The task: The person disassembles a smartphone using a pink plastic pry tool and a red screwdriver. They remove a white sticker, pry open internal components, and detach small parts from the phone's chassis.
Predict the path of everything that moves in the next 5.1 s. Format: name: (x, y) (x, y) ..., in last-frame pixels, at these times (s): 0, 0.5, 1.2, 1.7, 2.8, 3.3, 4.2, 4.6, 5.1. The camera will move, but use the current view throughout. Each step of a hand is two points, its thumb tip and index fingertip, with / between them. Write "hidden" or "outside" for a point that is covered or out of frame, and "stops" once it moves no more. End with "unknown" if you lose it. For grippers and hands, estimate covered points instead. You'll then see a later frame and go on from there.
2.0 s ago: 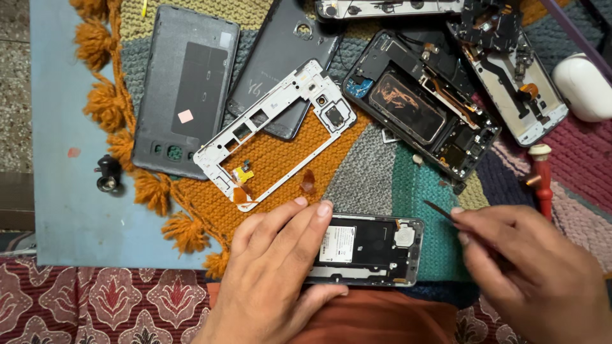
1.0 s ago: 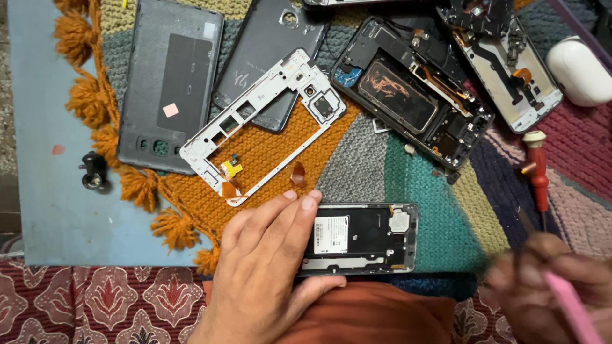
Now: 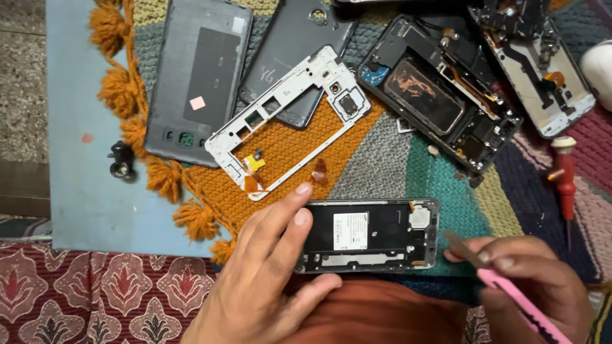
pink-handled craft knife: (516, 298) (497, 304) (510, 299) (480, 296) (470, 309) (475, 311) (480, 307) (469, 318) (462, 314)
left hand: (341, 281)/(307, 207) (341, 280)/(317, 200) (329, 269)/(306, 188) (333, 272)/(312, 191) (336, 275)/(318, 191) unknown
right hand: (486, 286)/(493, 273) (477, 309)/(472, 281) (428, 285)/(448, 279) (407, 270)/(421, 259) (417, 287)/(418, 273) (418, 296)/(418, 281) (427, 297)/(426, 279) (424, 310)/(419, 290) (400, 302)/(414, 288)

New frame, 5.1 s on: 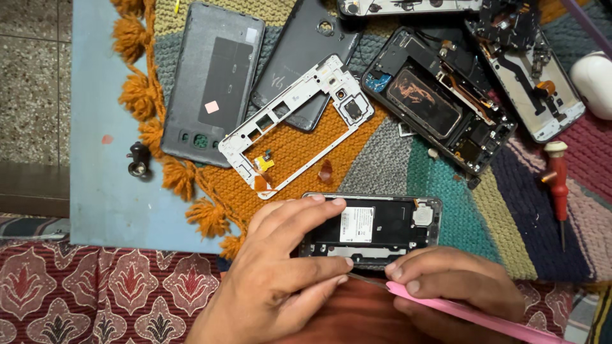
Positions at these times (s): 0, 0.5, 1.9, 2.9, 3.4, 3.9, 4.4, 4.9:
pink-handled craft knife: (461, 312) (481, 301) (431, 305) (423, 309) (523, 273) (512, 270) stops
left hand: (331, 285)/(343, 266) (325, 269)/(331, 256) (343, 273)/(334, 199) (342, 271)/(345, 223) (345, 272)/(344, 233) (356, 256)/(350, 221) (347, 233)/(340, 207) (348, 225)/(342, 206)
right hand: (401, 301)/(414, 286) (422, 276)/(443, 272) (380, 285)/(388, 274) (387, 295)/(398, 281) (480, 250)/(503, 239) (465, 241)/(487, 231) (463, 239)/(487, 230) (463, 236)/(484, 228)

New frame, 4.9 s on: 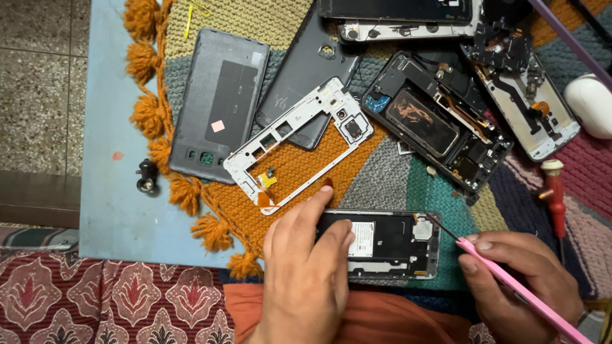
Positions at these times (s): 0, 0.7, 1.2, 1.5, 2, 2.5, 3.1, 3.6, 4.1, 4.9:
right hand: (464, 251)/(486, 243) (463, 253)/(484, 246) (462, 252)/(481, 244) (460, 249)/(480, 243) (459, 249)/(479, 243) (458, 249)/(478, 242) stops

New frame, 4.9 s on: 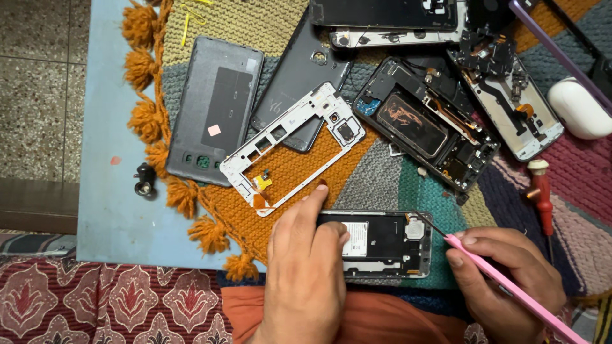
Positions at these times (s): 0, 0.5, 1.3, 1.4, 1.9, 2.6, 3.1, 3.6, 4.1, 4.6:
pink-handled craft knife: (504, 281) (531, 268) (469, 209) stops
left hand: (342, 236)/(339, 226) (345, 263)/(327, 217) (342, 287)/(317, 204) (343, 285)/(316, 202) (342, 282)/(314, 194) (345, 282)/(309, 189) (338, 276)/(305, 189) (341, 281)/(304, 188) stops
right hand: (452, 246)/(469, 238) (499, 252)/(498, 245) (387, 253)/(385, 229) (373, 248)/(358, 226) (362, 251)/(355, 231) (363, 249)/(357, 226) (356, 259)/(356, 240) (350, 249)/(349, 234) (355, 245)/(356, 232) (376, 254)/(351, 222)

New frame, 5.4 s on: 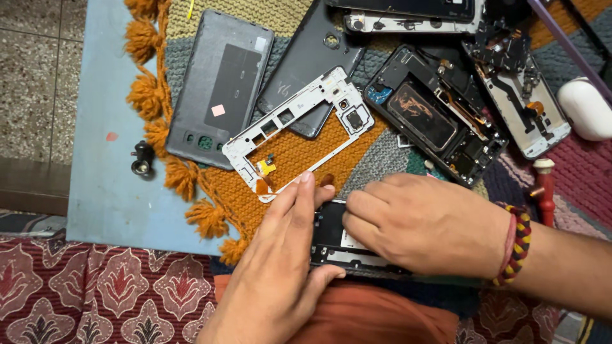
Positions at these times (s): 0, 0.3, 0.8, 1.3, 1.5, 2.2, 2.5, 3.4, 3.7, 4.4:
white printed sticker: (350, 239) (353, 238) (352, 239) (354, 241) (357, 241) (361, 242) (362, 241) (365, 243) stops
left hand: (337, 270)/(307, 175) (340, 270)/(310, 174) (339, 272)/(314, 174) (337, 272)/(315, 175) (336, 272)/(317, 174) (337, 272)/(320, 180) (336, 272)/(322, 181) stops
right hand: (373, 246)/(368, 228) (376, 250)/(358, 224) (374, 245)/(352, 220) (377, 249)/(360, 225) (376, 246)/(362, 226) (376, 236)/(368, 227) (372, 239)/(370, 229) (375, 238)/(373, 228) stops

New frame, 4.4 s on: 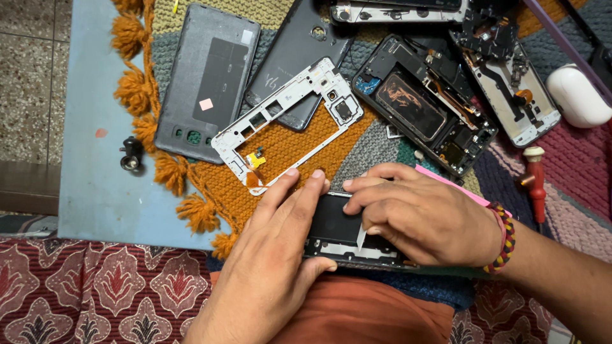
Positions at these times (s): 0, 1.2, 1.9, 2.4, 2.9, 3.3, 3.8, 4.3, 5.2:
white printed sticker: (362, 235) (367, 235) (369, 234) (379, 227) (456, 238) (435, 242) (453, 246) (497, 186) (488, 162)
right hand: (371, 229)/(371, 219) (375, 229)/(378, 224) (377, 229)/(382, 224) (394, 208)/(392, 207) (469, 226)/(466, 219) (450, 242)/(449, 229) (469, 250)/(468, 238) (511, 188)/(513, 181) (516, 176)/(546, 165)

